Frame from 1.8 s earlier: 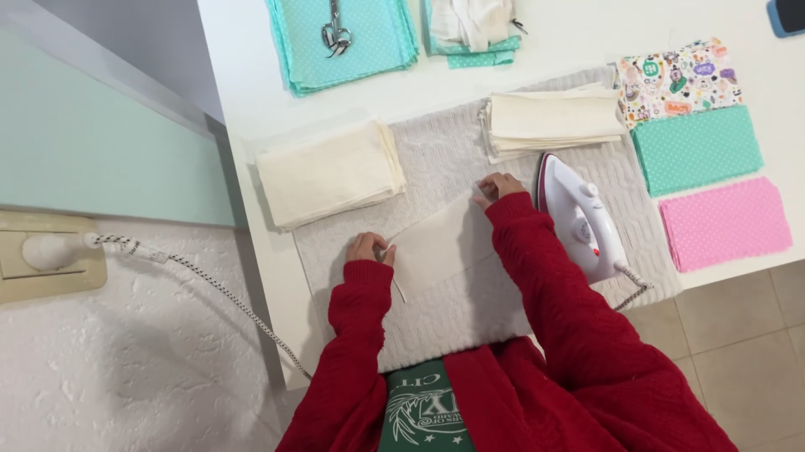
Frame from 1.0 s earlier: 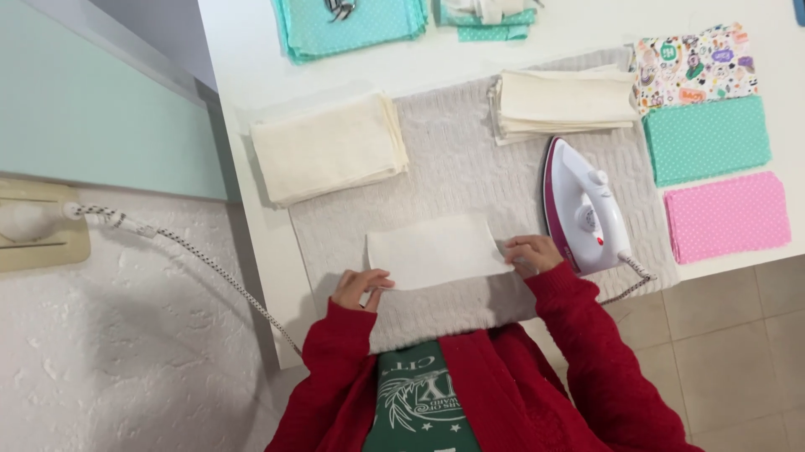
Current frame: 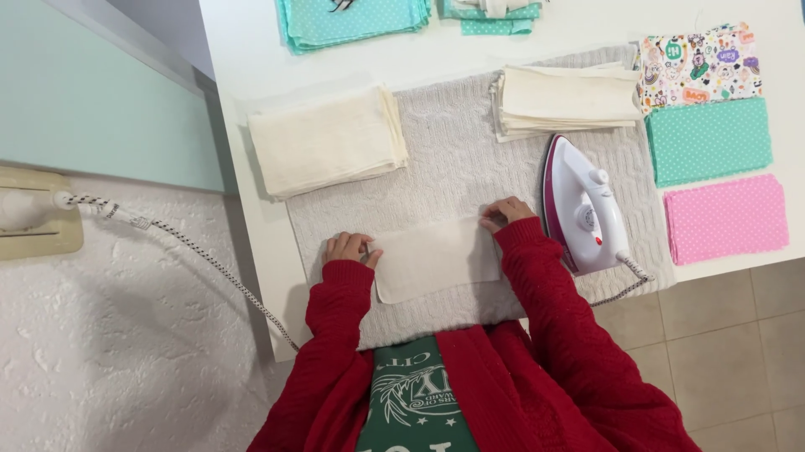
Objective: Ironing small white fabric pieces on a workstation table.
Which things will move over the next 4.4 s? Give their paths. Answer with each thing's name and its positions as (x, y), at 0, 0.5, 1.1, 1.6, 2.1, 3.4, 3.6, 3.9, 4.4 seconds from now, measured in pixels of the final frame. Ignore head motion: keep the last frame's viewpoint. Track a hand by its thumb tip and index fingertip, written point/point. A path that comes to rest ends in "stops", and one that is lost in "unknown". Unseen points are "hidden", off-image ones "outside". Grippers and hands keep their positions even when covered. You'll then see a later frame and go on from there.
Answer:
small white fabric piece: (434, 259) (435, 256) (452, 248) (444, 249) stops
white and magenta iron: (585, 207) (585, 207) (585, 207) (585, 207) (585, 207) (556, 227) (550, 220) (534, 210) (513, 204)
left hand: (379, 250)/(369, 249) (377, 243)/(373, 239) (447, 245)/(450, 212) (470, 247)/(475, 218) (473, 246)/(477, 216) (475, 243)/(478, 214) (471, 242)/(472, 214) (446, 220)/(452, 217) (429, 220)/(428, 221)
right hand: (486, 221)/(488, 215) (484, 214)/(486, 208) (489, 211)/(487, 212) (490, 207)/(486, 214) (492, 210)/(486, 215) (552, 238)/(569, 217) (549, 231)/(562, 210) (533, 224)/(547, 202) (514, 219)/(524, 197)

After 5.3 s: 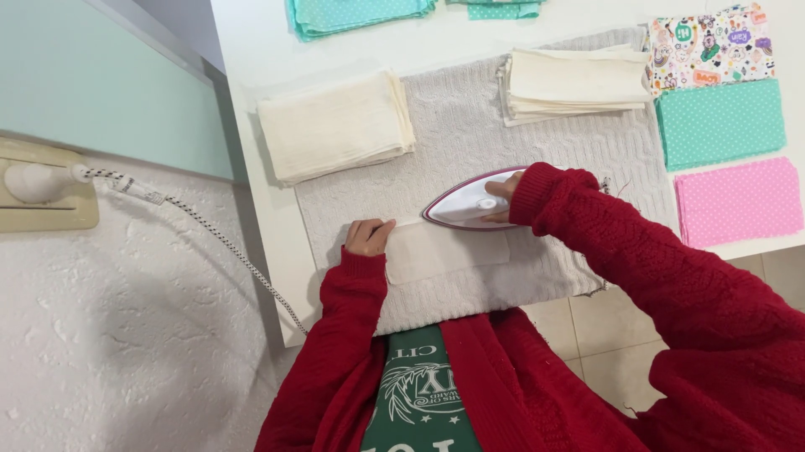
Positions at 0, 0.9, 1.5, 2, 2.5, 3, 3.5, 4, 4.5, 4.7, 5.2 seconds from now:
white and magenta iron: (485, 202) (454, 207) (433, 212) (435, 213) (429, 210) (426, 212) (408, 219) (452, 213) (504, 200) (510, 193) (510, 190)
left hand: (391, 222)/(392, 227) (378, 226)/(381, 231) (356, 237)/(365, 234) outside unknown
right hand: (488, 216)/(494, 195) (455, 222)/(463, 201) (437, 226)/(439, 204) (434, 226)/(444, 202) (424, 222)/(434, 194) (422, 224)/(427, 192) (401, 231)/(412, 200) (443, 216)/(455, 193) (500, 201)/(509, 179) (505, 197)/(517, 175) (506, 194)/(518, 173)

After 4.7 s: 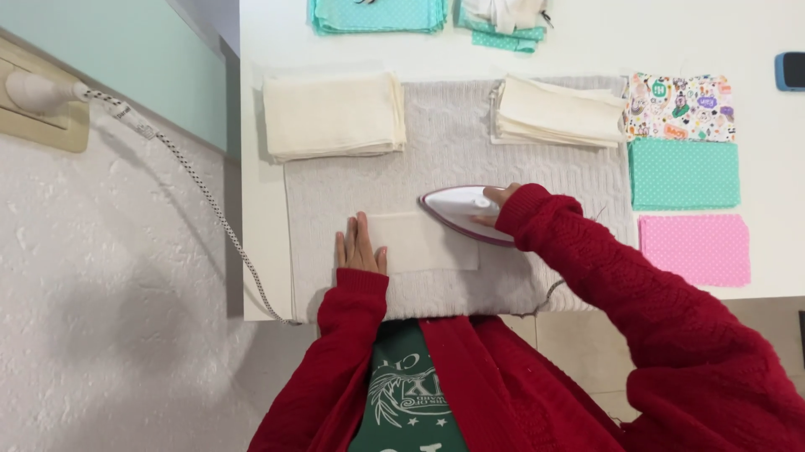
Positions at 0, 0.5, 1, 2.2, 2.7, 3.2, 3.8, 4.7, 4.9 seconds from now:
white and magenta iron: (479, 213) (480, 210) (475, 211) (418, 214) (397, 212) (402, 211) (480, 222) (555, 230) (566, 234)
left hand: (382, 247)/(363, 219) (383, 247)/(363, 219) (383, 245)/(364, 217) (374, 249)/(340, 224) (335, 257)/(309, 231) (337, 256)/(316, 229) (397, 246)/(381, 217) (464, 218)/(463, 212) (470, 215)/(467, 210)
right hand: (474, 216)/(488, 199) (475, 214)/(489, 197) (470, 216)/(483, 197) (410, 223)/(425, 206) (389, 221)/(405, 204) (396, 220)/(409, 200) (472, 220)/(492, 208) (551, 225)/(579, 210) (536, 241)/(552, 231)

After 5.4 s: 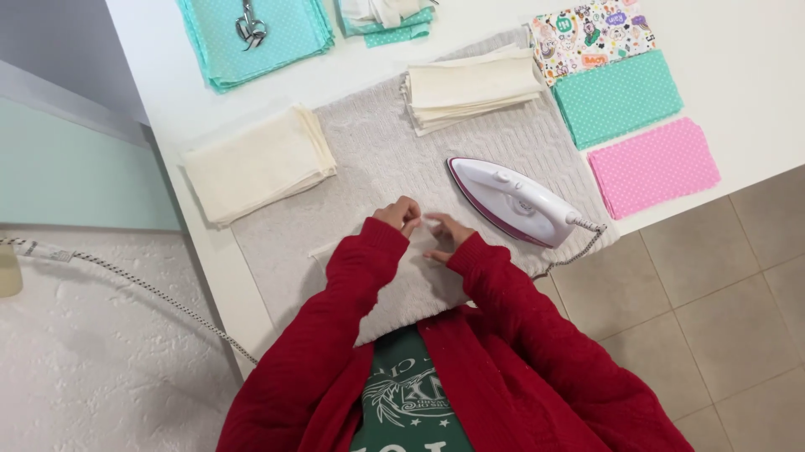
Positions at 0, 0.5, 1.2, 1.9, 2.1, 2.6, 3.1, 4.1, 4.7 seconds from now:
small white fabric piece: (405, 249) (394, 256) (411, 259) (385, 240) (362, 255) (363, 265) (365, 263) (377, 262) (372, 259)
left hand: (420, 220)/(416, 214) (371, 237)/(394, 218) (419, 245)/(430, 231) (377, 224)/(372, 203) (309, 254)/(301, 243) (302, 273)/(295, 266) (303, 268)/(298, 260) (392, 224)/(392, 220) (385, 223)/(393, 227)
right hand: (422, 256)/(425, 220) (426, 272)/(426, 240) (437, 262)/(442, 254) (398, 269)/(402, 250) (416, 250)/(416, 241) (411, 238)/(413, 228) (408, 220)/(408, 212) (409, 222)/(405, 221) (408, 216)/(405, 221)

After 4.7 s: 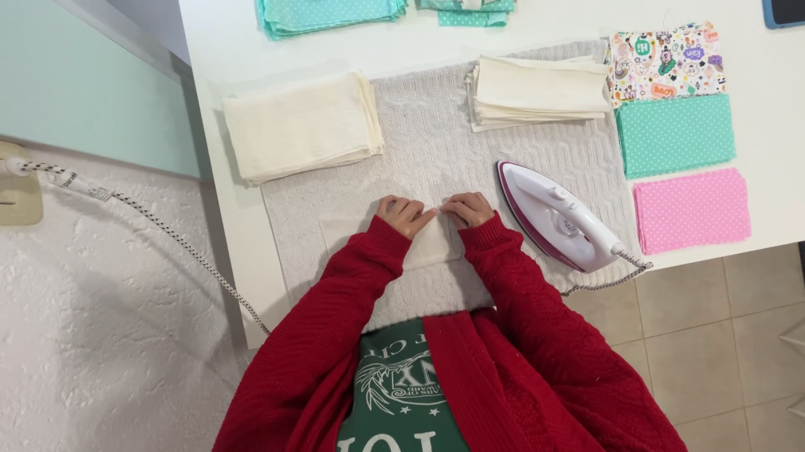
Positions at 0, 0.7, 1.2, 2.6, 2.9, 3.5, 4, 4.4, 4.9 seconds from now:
white and magenta iron: (556, 216) (556, 216) (553, 211) (480, 202) (470, 201) (448, 200) (434, 199) (411, 205) (386, 211)
left hand: (424, 207)/(431, 213) (421, 206)/(431, 213) (428, 207)/(437, 211) (403, 210)/(398, 217) (390, 214)/(385, 220) (347, 221)/(346, 223) (336, 222)/(340, 225) (332, 223)/(340, 225) (319, 228)/(325, 228)
right hand: (447, 205)/(444, 209) (466, 201)/(457, 199) (544, 204)/(569, 198) (481, 215)/(497, 192) (470, 217)/(486, 193) (453, 216)/(469, 190) (438, 215)/(456, 190) (415, 219)/(434, 194) (390, 224)/(411, 199)

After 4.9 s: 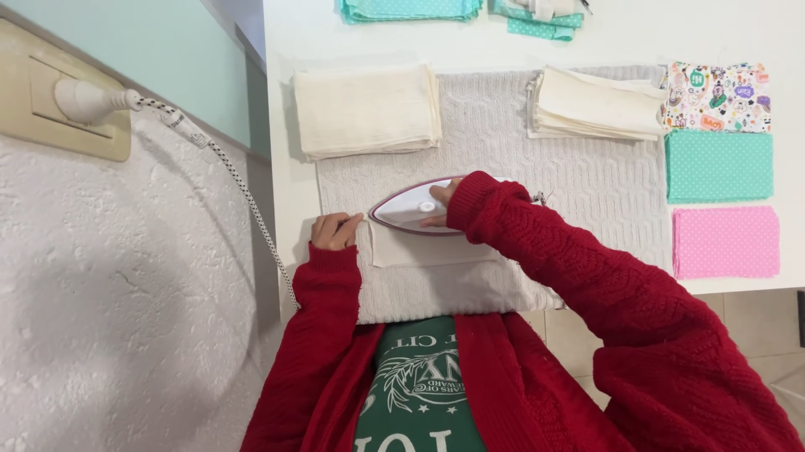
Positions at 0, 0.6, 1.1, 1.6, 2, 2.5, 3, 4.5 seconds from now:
white and magenta iron: (429, 207) (402, 205) (398, 206) (398, 204) (412, 205) (454, 205) (497, 205) (456, 203)
left hand: (355, 216)/(361, 216) (329, 219)/(335, 213) (328, 218)/(333, 213) (327, 219)/(333, 214) (338, 223)/(339, 210) (366, 240)/(357, 211) (366, 239)/(358, 211) (378, 209)/(370, 215)
right hand: (425, 222)/(447, 201) (394, 221)/(417, 200) (391, 220)/(414, 200) (390, 219)/(412, 198) (405, 218)/(427, 200) (448, 218)/(471, 201) (487, 215)/(509, 199) (451, 218)/(470, 202)

